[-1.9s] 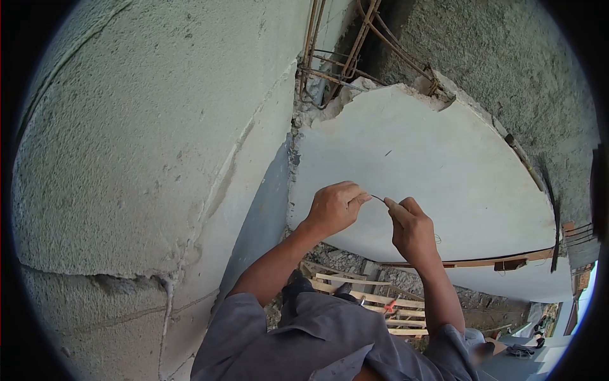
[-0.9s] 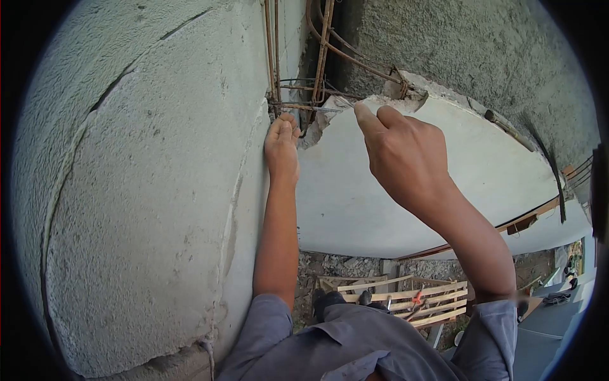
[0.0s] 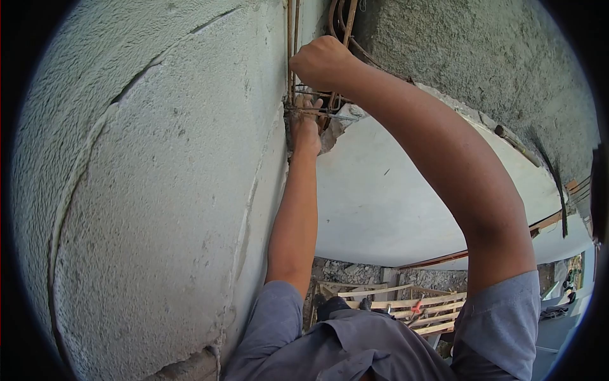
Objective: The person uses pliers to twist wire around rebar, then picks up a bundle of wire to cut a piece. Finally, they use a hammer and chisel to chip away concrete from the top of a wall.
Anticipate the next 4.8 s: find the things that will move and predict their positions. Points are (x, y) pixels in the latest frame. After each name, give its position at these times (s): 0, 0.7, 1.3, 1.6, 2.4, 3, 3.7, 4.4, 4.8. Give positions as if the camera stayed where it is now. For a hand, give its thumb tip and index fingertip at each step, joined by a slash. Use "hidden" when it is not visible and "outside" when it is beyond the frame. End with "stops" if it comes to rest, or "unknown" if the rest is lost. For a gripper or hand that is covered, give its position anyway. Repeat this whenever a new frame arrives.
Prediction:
thin tie wire: hidden hidden hidden hidden hidden hidden hidden (427, 225) (426, 252)
left hand: (306, 100)/(305, 94) (299, 96)/(309, 95) (301, 100)/(312, 99) (303, 100)/(311, 97) (306, 97)/(313, 99) (306, 94)/(311, 90) (317, 121)/(318, 118) (405, 225)/(403, 224) (412, 251)/(408, 247)
right hand: (309, 71)/(310, 72) (307, 63)/(310, 65) (310, 76)/(313, 79) (308, 78)/(308, 80) (314, 79)/(317, 80) (316, 80)/(318, 79) (311, 84)/(313, 88) (453, 235)/(456, 236) (440, 264)/(441, 266)

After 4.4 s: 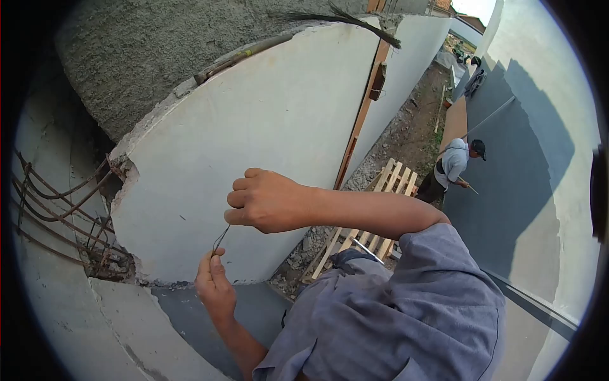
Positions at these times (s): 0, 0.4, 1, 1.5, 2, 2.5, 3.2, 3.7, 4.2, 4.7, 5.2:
thin tie wire: (221, 238) (260, 242) (233, 265) (85, 264) hidden hidden hidden hidden hidden hidden hidden
left hand: (211, 257)/(216, 251) (247, 257)/(245, 255) (206, 258)/(207, 254) (107, 297)/(104, 284) (112, 260)/(111, 249) (107, 251)/(101, 243) (105, 248)/(106, 240) (103, 248)/(107, 241) (102, 250)/(105, 241) (108, 250)/(102, 246) (105, 254)/(98, 248)
right hand: (247, 218)/(250, 216) (285, 232)/(289, 231) (280, 277)/(255, 268) (127, 267)/(100, 259) (70, 249)/(70, 247) (67, 256)/(74, 250) (67, 250)/(74, 243) (75, 245)/(77, 243) (75, 247)/(74, 240) (79, 243)/(77, 239) (82, 241)/(78, 237)

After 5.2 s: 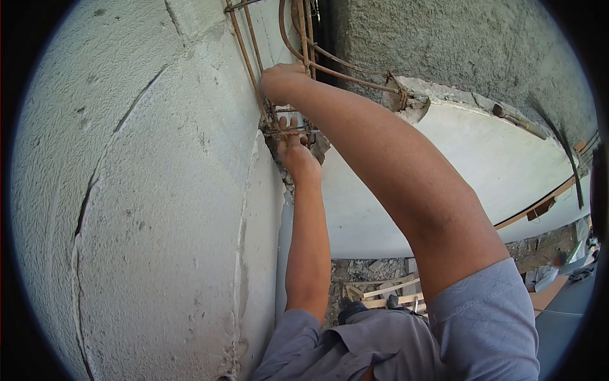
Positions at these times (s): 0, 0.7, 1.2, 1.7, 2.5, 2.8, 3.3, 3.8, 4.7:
left hand: (292, 129)/(285, 117) (281, 132)/(285, 124) (273, 121)/(274, 118) (274, 119)/(278, 117) (275, 119)/(280, 116) (276, 120)/(282, 118) (272, 122)/(277, 120) (277, 123)/(276, 120) (278, 122)/(283, 113)
right hand: (282, 98)/(276, 90) (271, 91)/(271, 86) (273, 92)/(273, 92) (282, 105)/(281, 98) (284, 103)/(280, 96) (287, 97)/(279, 90) (282, 104)/(281, 98) (289, 112)/(284, 104) (296, 131)/(296, 126)

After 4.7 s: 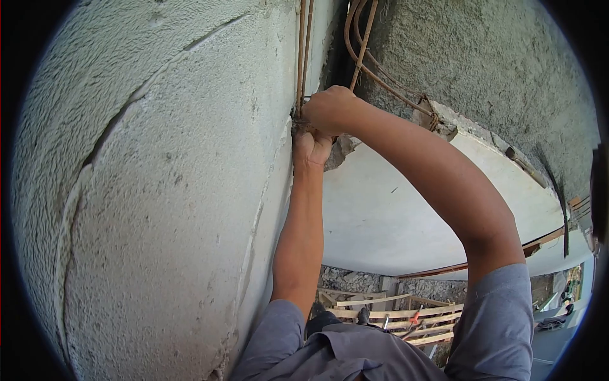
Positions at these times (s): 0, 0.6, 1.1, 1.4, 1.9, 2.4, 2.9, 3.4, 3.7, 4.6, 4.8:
metal pincer pliers: (526, 166) (526, 166) (526, 166) (526, 166) (526, 166) (526, 166) (526, 166) (528, 159) (423, 189) (346, 135) (348, 135)
left hand: (304, 114)/(311, 106) (317, 121)/(314, 111) (319, 123)/(315, 112) (314, 121)/(313, 114) (303, 128)/(306, 121) (300, 127)/(308, 119) (304, 129)/(307, 117) (305, 125)/(308, 117) (309, 129)/(307, 116) (338, 134)/(354, 121) (338, 127)/(353, 111)
right hand: (325, 126)/(324, 122) (314, 108)/(313, 100) (309, 102)/(310, 100) (310, 107)/(309, 100) (311, 108)/(311, 102) (316, 120)/(319, 115) (541, 183)/(533, 146) (532, 178)/(533, 173) (434, 205)/(430, 203) (359, 101)/(358, 100) (328, 96)/(327, 96)

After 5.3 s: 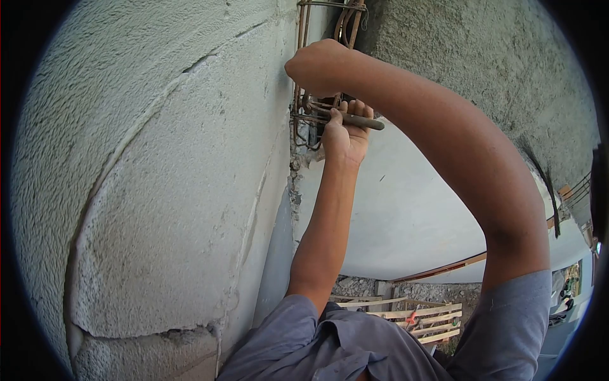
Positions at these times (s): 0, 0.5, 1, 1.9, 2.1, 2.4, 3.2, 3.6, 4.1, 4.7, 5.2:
metal pincer pliers: (338, 114) (344, 120) (335, 119) (334, 115) (333, 115) (332, 116) (322, 109) (319, 111) (332, 112) (340, 117) (329, 111)
left hand: (327, 111)/(344, 103) (329, 108)/(341, 100) (308, 133)/(315, 132) (309, 119)/(313, 116) (309, 121)/(314, 118) (310, 121)/(311, 113) (311, 120)/(315, 115) (318, 120)/(323, 115) (313, 121)/(352, 126) (332, 93)/(348, 105) (321, 103)/(342, 114)
right hand: (317, 81)/(314, 79) (314, 91)/(313, 91) (333, 96)/(334, 97) (330, 77)/(324, 74) (324, 81)/(318, 79) (323, 86)/(321, 85) (347, 124)/(339, 99) (340, 133)/(348, 122) (354, 134)/(363, 139) (355, 123)/(359, 130) (350, 135)/(358, 125)

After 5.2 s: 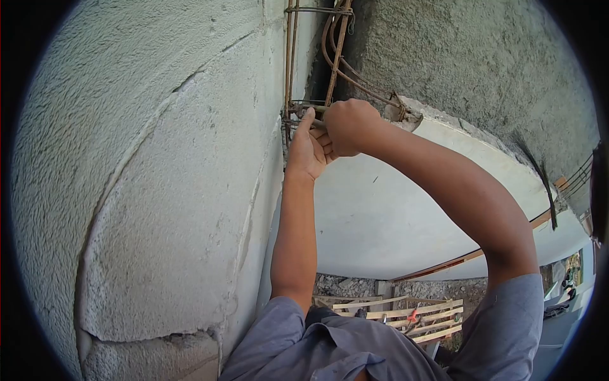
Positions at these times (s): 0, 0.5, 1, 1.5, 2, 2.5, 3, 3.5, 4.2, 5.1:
left hand: (311, 108)/(332, 119) (309, 99)/(334, 112) (312, 103)/(324, 103) (305, 107)/(324, 111) (310, 123)/(337, 136) (314, 106)/(332, 122) (305, 116)/(326, 118) (305, 122)/(324, 124) (299, 123)/(323, 122) (312, 106)/(331, 117)
right hand: (340, 139)/(348, 129) (337, 131)/(342, 138) (329, 120)/(337, 133) (338, 142)/(338, 133) (339, 130)/(351, 136) (341, 127)/(350, 135) (341, 148)/(341, 141) (343, 160)/(339, 147) (324, 155)/(329, 147) (327, 123)/(341, 138)

